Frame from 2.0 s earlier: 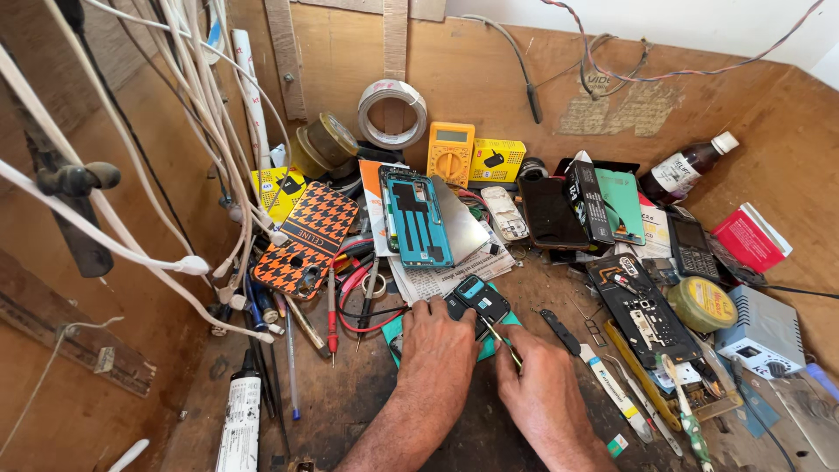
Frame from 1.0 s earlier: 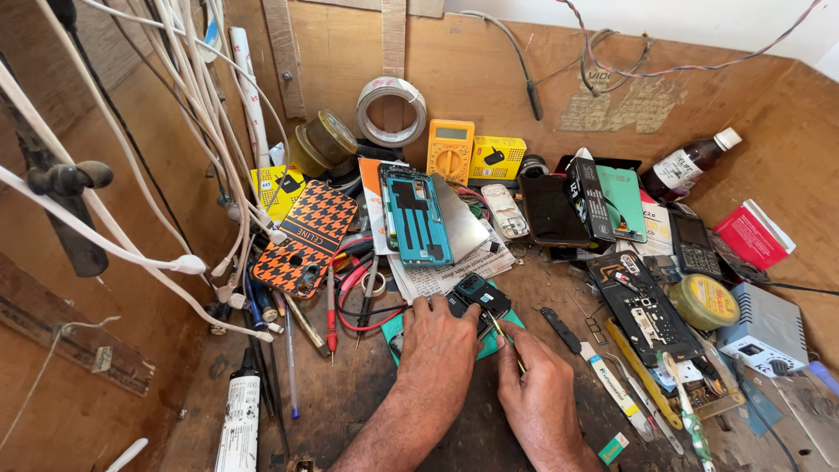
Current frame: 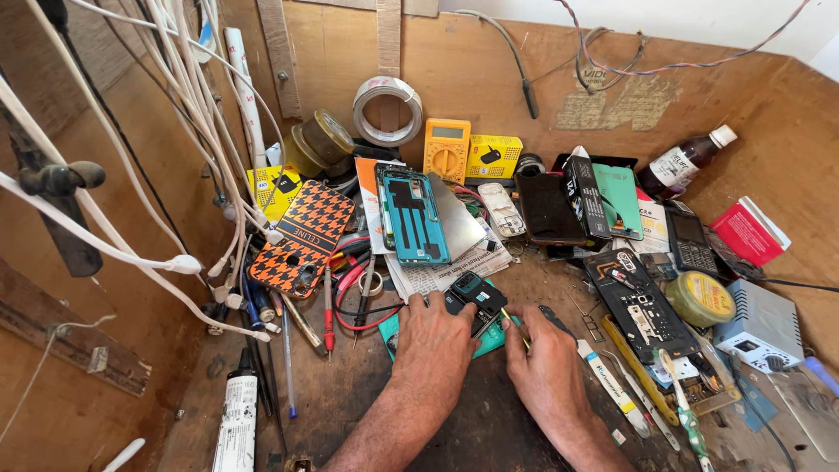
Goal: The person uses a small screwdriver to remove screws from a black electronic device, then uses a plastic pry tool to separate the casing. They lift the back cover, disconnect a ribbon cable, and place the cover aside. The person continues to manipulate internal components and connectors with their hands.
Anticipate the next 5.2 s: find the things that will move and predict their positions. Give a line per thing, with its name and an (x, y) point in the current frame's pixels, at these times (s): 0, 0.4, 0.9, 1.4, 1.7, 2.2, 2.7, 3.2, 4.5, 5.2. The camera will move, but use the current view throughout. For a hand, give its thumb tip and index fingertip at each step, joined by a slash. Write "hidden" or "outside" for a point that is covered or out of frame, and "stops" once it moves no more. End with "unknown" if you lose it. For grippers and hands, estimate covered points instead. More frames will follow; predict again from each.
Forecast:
small brass-colored screwdriver: (516, 329) (517, 329) (516, 326) (520, 325) (520, 326) (521, 325) (519, 326) (520, 327) (572, 315) (548, 263)
small black inner phone cover: (477, 296) (478, 294) (479, 290) (480, 291) (480, 291) (480, 291) (478, 293) (484, 295) (486, 297) (494, 309)
left hand: (475, 346)/(467, 310) (477, 346)/(469, 310) (483, 343)/(446, 291) (481, 342)/(448, 291) (481, 342)/(447, 289) (482, 343)/(448, 291) (477, 341)/(445, 291) (497, 324)/(457, 264) (491, 324)/(449, 253) (493, 336)/(461, 260)
right hand: (506, 322)/(512, 311) (508, 323)/(520, 314) (508, 322)/(521, 314) (510, 320)/(524, 317) (512, 319)/(525, 316) (513, 317)/(527, 317) (512, 317)/(528, 318) (512, 321)/(528, 317) (558, 323)/(546, 305) (542, 264)/(550, 242)

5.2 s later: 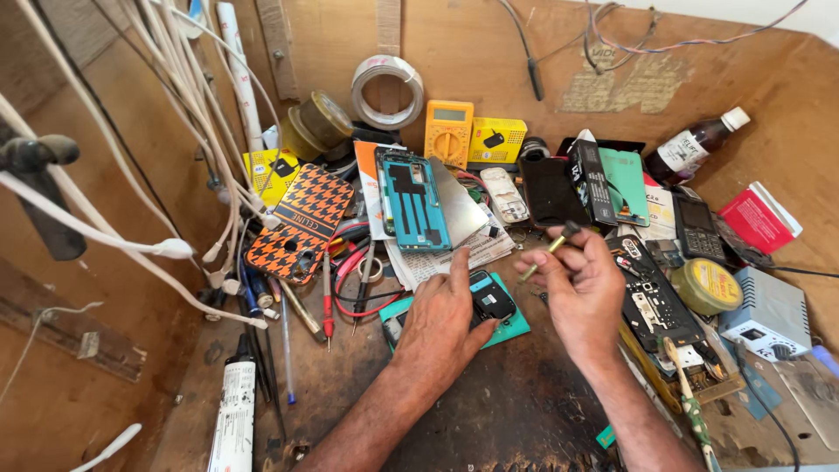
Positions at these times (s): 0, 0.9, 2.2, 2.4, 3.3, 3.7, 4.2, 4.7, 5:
small brass-colored screwdriver: (548, 252) (518, 251) (508, 245) (512, 244) (516, 242) (532, 237) (521, 238) (511, 237) (510, 239)
right hand: (542, 253)/(550, 231) (515, 250)/(537, 210) (489, 262)/(515, 207) (490, 259)/(519, 205) (503, 260)/(525, 207) (519, 249)/(554, 201) (508, 250)/(540, 200) (491, 252)/(521, 200) (499, 255)/(523, 202)

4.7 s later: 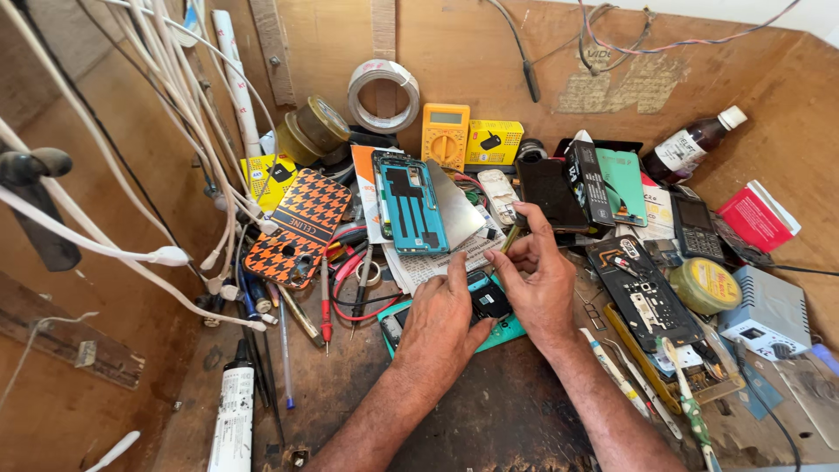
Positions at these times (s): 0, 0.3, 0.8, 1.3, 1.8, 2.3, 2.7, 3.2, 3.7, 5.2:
small brass-colored screwdriver: (510, 240) (509, 242) (514, 239) (511, 241) (510, 246) (510, 250) (510, 248) (550, 246) (578, 267) (592, 279)
small black inner phone cover: (489, 300) (488, 300) (490, 301) (489, 300) (488, 300) (488, 301) (488, 305) (487, 303) (490, 298) (535, 273)
opened smartphone with black battery: (447, 315) (447, 315) (448, 317) (447, 317) (448, 318) (450, 321) (449, 323) (451, 323) (453, 321) (459, 332)
left hand: (487, 326)/(456, 253) (490, 327)/(457, 254) (490, 326)/(453, 249) (490, 327)/(449, 247) (491, 327)/(451, 246) (491, 325)/(450, 247) (491, 326)/(450, 247) (491, 329)/(448, 248) (497, 324)/(455, 244) (525, 251)/(516, 275)
right hand: (490, 255)/(519, 203) (498, 258)/(521, 205) (501, 252)/(523, 204) (498, 241)/(518, 202) (505, 242)/(519, 201) (511, 243)/(523, 200) (503, 246)/(521, 202) (554, 248)/(576, 202) (586, 268)/(612, 227) (577, 277)/(580, 251)

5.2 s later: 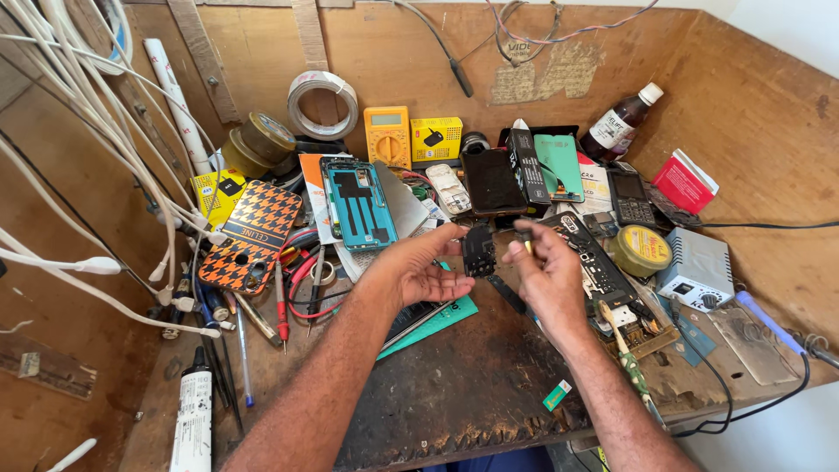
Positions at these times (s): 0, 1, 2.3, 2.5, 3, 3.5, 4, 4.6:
small brass-colored screwdriver: (528, 249) (520, 270) (534, 235) (536, 234) (528, 243) stops
left hand: (465, 230)/(464, 255) (461, 250)/(467, 255) (466, 237)/(459, 234) (462, 235)/(460, 230) (465, 232)/(468, 223) stops
right hand: (514, 248)/(516, 225) (499, 249)/(495, 259) (516, 236)/(515, 229) (517, 232)/(514, 233) (501, 240)/(508, 239) (498, 240)/(506, 240) stops

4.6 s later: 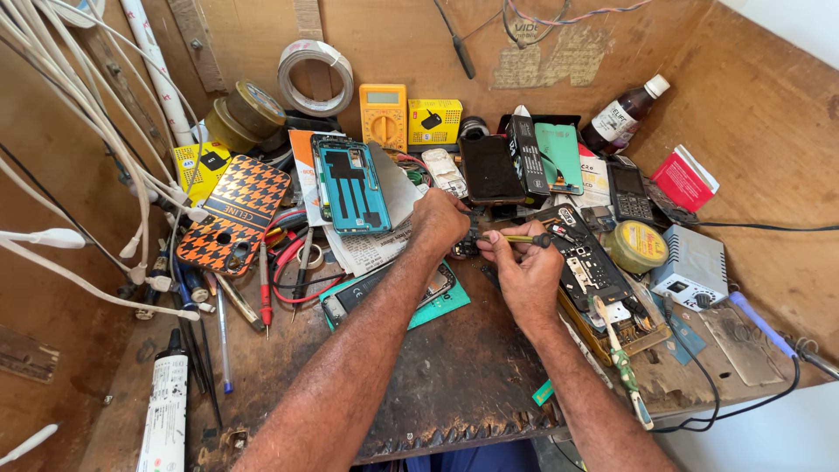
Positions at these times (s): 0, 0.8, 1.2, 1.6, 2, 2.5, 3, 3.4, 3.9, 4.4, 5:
small brass-colored screwdriver: (519, 239) (521, 240) (521, 240) (532, 238) (546, 235) (555, 224) (516, 238) (514, 241) (515, 241) (522, 238) (446, 241)
small black inner phone cover: (467, 241) (467, 242) (471, 241) (480, 238) (488, 225) (485, 237) (487, 251) (482, 257) stops
teal phone back frame: (351, 185) (351, 185) (351, 185) (351, 185) (351, 185) (351, 185) (351, 185) (351, 185) (348, 189) (338, 167) (366, 236)
left hand: (465, 221)/(466, 213) (464, 218)/(466, 209) (470, 219)/(468, 211) (472, 217)/(475, 208) (477, 214)/(480, 204) (484, 225)/(474, 214) (467, 233)/(450, 227) (334, 205)/(302, 200) (332, 225)/(309, 213) (301, 216)/(285, 181) (298, 279)/(301, 246)
right hand: (494, 233)/(501, 236) (496, 233)/(502, 238) (495, 235)/(502, 238) (505, 231)/(506, 232) (523, 221)/(519, 224) (537, 223)/(525, 235) (499, 244)/(494, 256) (499, 246)/(507, 262) (495, 245)/(510, 250) (500, 240)/(510, 250) (422, 248)/(428, 259)

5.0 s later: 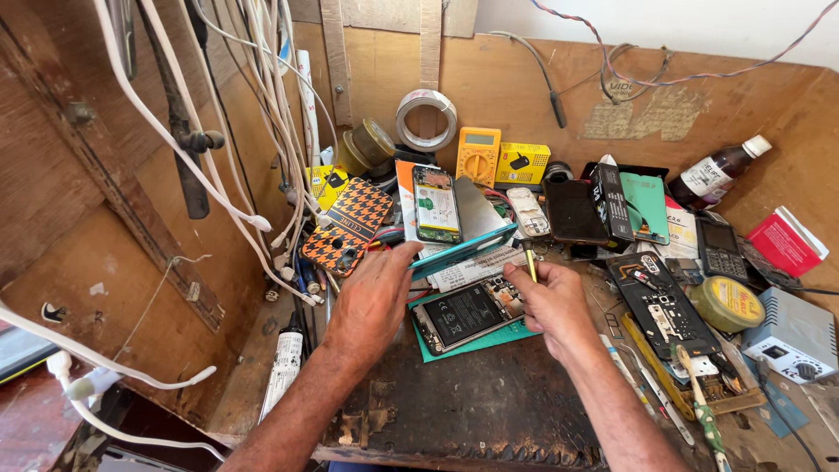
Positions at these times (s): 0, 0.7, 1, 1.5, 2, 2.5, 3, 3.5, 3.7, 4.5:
small brass-colored screwdriver: (531, 265) (512, 262) stops
left hand: (407, 275)/(415, 247) (413, 291)/(417, 271) (412, 293)/(415, 273) (411, 289)/(415, 271) (412, 284)/(411, 264) (419, 277)/(417, 251) (427, 272)/(426, 250) (438, 285)/(451, 248) (462, 287)/(466, 261) (469, 281)/(487, 250)
right hand: (508, 268)/(512, 279) (492, 266)/(488, 278) (491, 266)/(485, 272) (488, 274)/(493, 279) (487, 276)/(499, 280) (487, 278)/(496, 281) (487, 276)/(498, 281) stops

